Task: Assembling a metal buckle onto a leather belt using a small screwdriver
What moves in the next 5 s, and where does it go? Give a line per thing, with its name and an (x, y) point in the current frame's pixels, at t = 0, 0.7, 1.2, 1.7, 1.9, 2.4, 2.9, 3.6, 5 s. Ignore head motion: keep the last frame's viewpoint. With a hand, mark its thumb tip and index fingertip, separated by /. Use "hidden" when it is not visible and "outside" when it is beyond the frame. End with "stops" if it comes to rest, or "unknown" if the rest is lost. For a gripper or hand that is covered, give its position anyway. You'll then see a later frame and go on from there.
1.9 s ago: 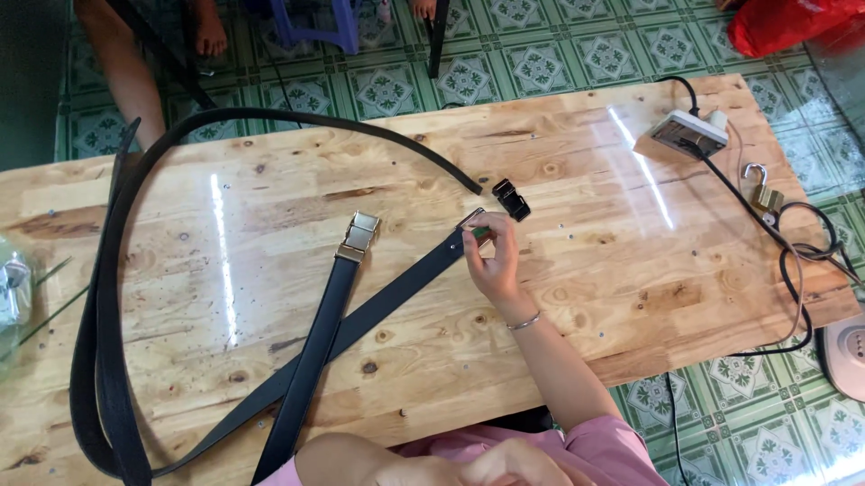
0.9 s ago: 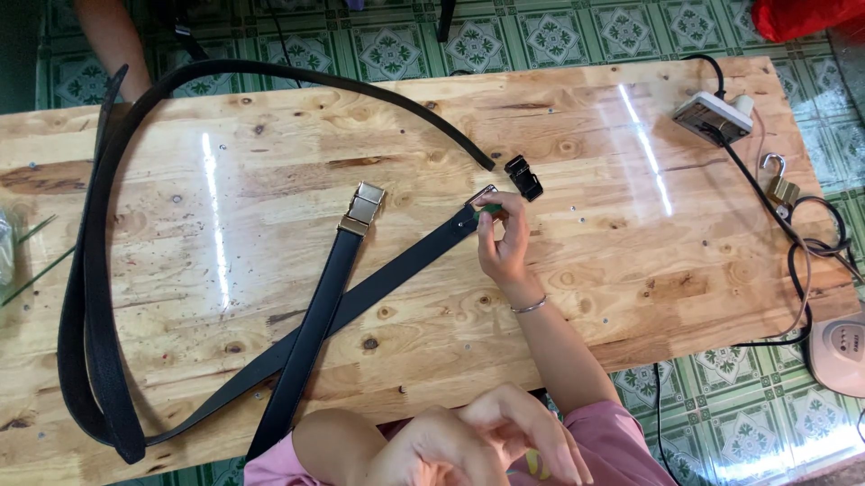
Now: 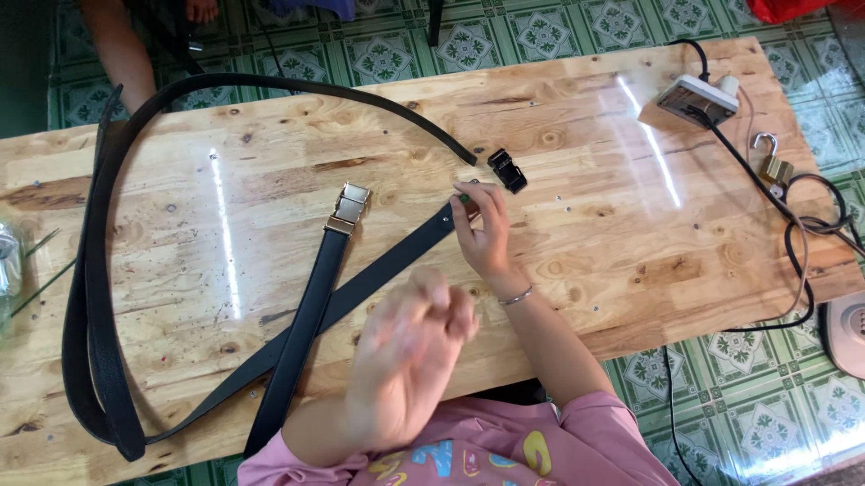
left hand: (420, 329)/(412, 339) (421, 203)/(416, 203) (399, 197)/(408, 192) (388, 201)/(395, 247) (376, 201)/(392, 243) (376, 201)/(392, 242) stops

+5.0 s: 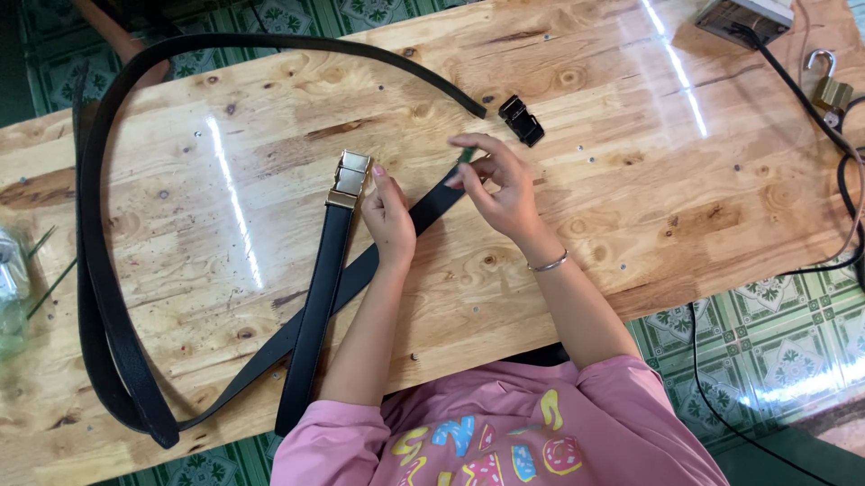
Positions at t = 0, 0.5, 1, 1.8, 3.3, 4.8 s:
left hand: (377, 171)/(402, 213) (378, 170)/(402, 214) (380, 171)/(401, 215) (381, 173)/(404, 215) (467, 200)/(435, 183) (461, 209)/(433, 186)
right hand: (461, 162)/(458, 138) (440, 177)/(444, 168) (455, 164)/(468, 128) (447, 167)/(456, 148) (465, 156)/(481, 132) (468, 158)/(498, 132)

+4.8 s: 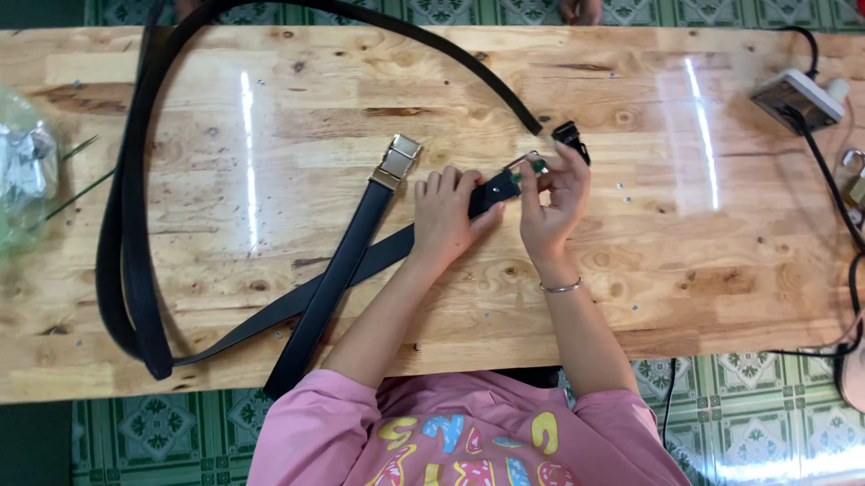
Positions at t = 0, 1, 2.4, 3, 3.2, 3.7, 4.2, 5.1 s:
left hand: (502, 212)/(480, 184) (507, 208)/(487, 182) (496, 194)/(492, 190) stops
right hand: (527, 163)/(563, 145) (518, 166)/(531, 159) (511, 177)/(524, 163) (529, 176)/(537, 153) (503, 175)/(512, 169) (526, 167)/(540, 157) (542, 169)/(537, 160) (521, 169)/(537, 159)

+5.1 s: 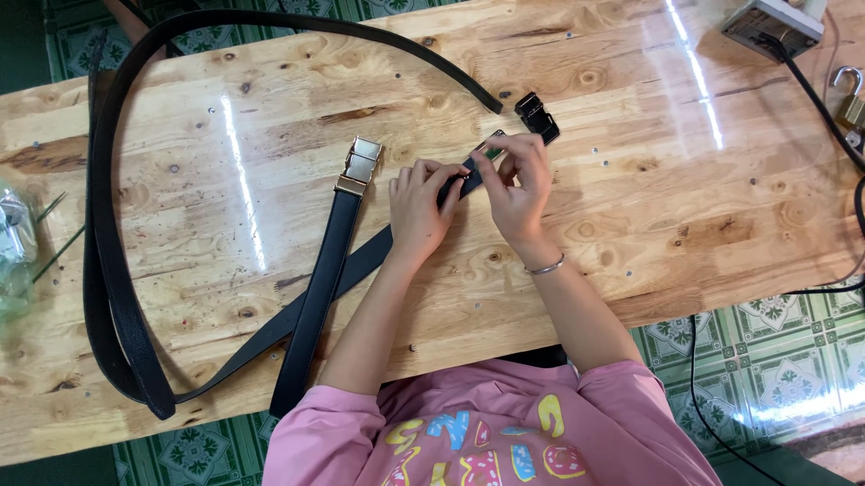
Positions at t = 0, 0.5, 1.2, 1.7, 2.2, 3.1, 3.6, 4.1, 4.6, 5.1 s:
small green screwdriver: (491, 154) (499, 148) (492, 147) (527, 131) (527, 124) (504, 151) (507, 146) (524, 139) (499, 153) (487, 160)
silver pin buckle with leather tab: (491, 146) (491, 146) (491, 146) (491, 146) (491, 146) (491, 156) (493, 148) (497, 143) (473, 152) (467, 153)
left hand: (462, 183)/(464, 176) (461, 184)/(465, 176) (461, 182)/(466, 175) (471, 177)/(466, 177) (463, 174)/(457, 178) (448, 169)/(440, 154) (477, 190)/(449, 169) (484, 192)/(457, 173) (418, 157)/(422, 139) (436, 162)/(434, 142)
right hand: (480, 152)/(492, 140) (497, 144)/(492, 134) (496, 146)/(492, 123) (520, 128)/(537, 99) (519, 131)/(520, 105) (488, 146)/(488, 139) (480, 149)/(489, 144) (502, 125)/(509, 128) (475, 144)/(485, 142) (464, 149)/(472, 149)

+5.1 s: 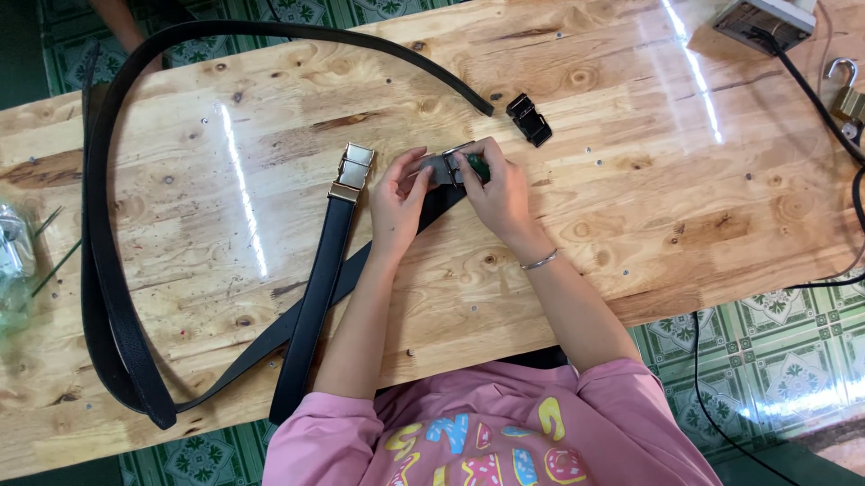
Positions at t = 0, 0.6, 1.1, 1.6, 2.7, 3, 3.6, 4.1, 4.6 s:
small green screwdriver: (478, 166) (478, 165) (483, 161) (508, 144) (483, 164) stops
silver pin buckle with leather tab: (453, 165) (453, 166) (453, 166) (475, 147) (454, 168) stops
left hand: (428, 169)/(425, 150) (432, 169)/(424, 151) (425, 169)/(412, 149) (422, 168)/(409, 148) (432, 171)/(411, 142) (431, 172)/(400, 138) (433, 178)/(405, 140) (434, 175)/(428, 157) (435, 179)/(440, 167)
right hand: (455, 156)/(463, 156) (457, 155)/(465, 154) (458, 152)/(468, 152) (484, 134)/(490, 132) (458, 156)/(464, 154) stops

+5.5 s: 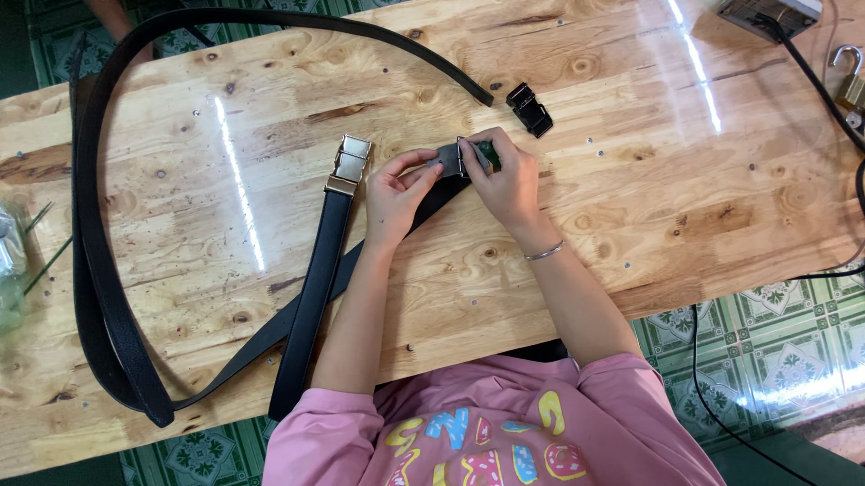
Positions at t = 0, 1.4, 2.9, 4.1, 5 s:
small green screwdriver: (488, 154) (486, 160) (494, 161) (520, 147) (510, 156)
silver pin buckle with leather tab: (458, 158) (458, 161) (478, 173) (492, 167) (486, 163)
left hand: (441, 169)/(434, 151) (451, 171)/(443, 159) (473, 189)/(461, 166) (458, 176)/(458, 154) (459, 180)/(458, 153)
right hand: (463, 142)/(469, 139) (460, 165)/(462, 155) (480, 168)/(470, 164) (479, 176)/(502, 143) (469, 186)/(472, 153)

